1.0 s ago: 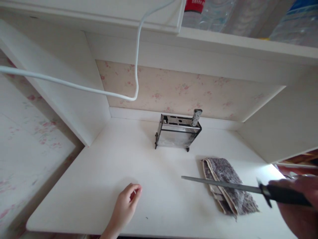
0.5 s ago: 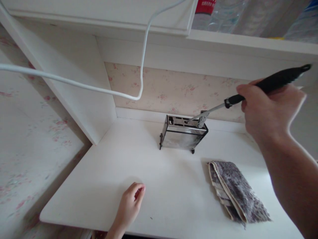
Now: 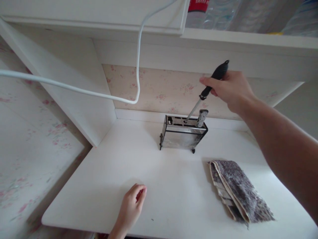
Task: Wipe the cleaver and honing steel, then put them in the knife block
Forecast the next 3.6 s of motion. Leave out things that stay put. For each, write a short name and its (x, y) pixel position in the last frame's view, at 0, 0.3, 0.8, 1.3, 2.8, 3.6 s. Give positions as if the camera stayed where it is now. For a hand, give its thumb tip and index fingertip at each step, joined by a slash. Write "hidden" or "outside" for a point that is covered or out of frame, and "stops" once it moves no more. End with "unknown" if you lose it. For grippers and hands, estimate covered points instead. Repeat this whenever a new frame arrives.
black-handled honing steel: (204, 95) (191, 107) (185, 119) (186, 121) (223, 114) (231, 118)
steel and black knife block: (183, 134) (183, 134) (183, 134) (183, 134) (220, 127) (223, 130)
left hand: (146, 191)/(147, 191) (146, 191)/(148, 190) (147, 191)/(149, 190) (150, 163)/(151, 163) (209, 121)/(207, 117) (194, 138)/(195, 140)
right hand: (201, 79)/(207, 84) (187, 98)/(195, 101) (183, 115)/(189, 113) (224, 105)/(221, 106) (247, 122)/(248, 121) (239, 150)/(238, 148)

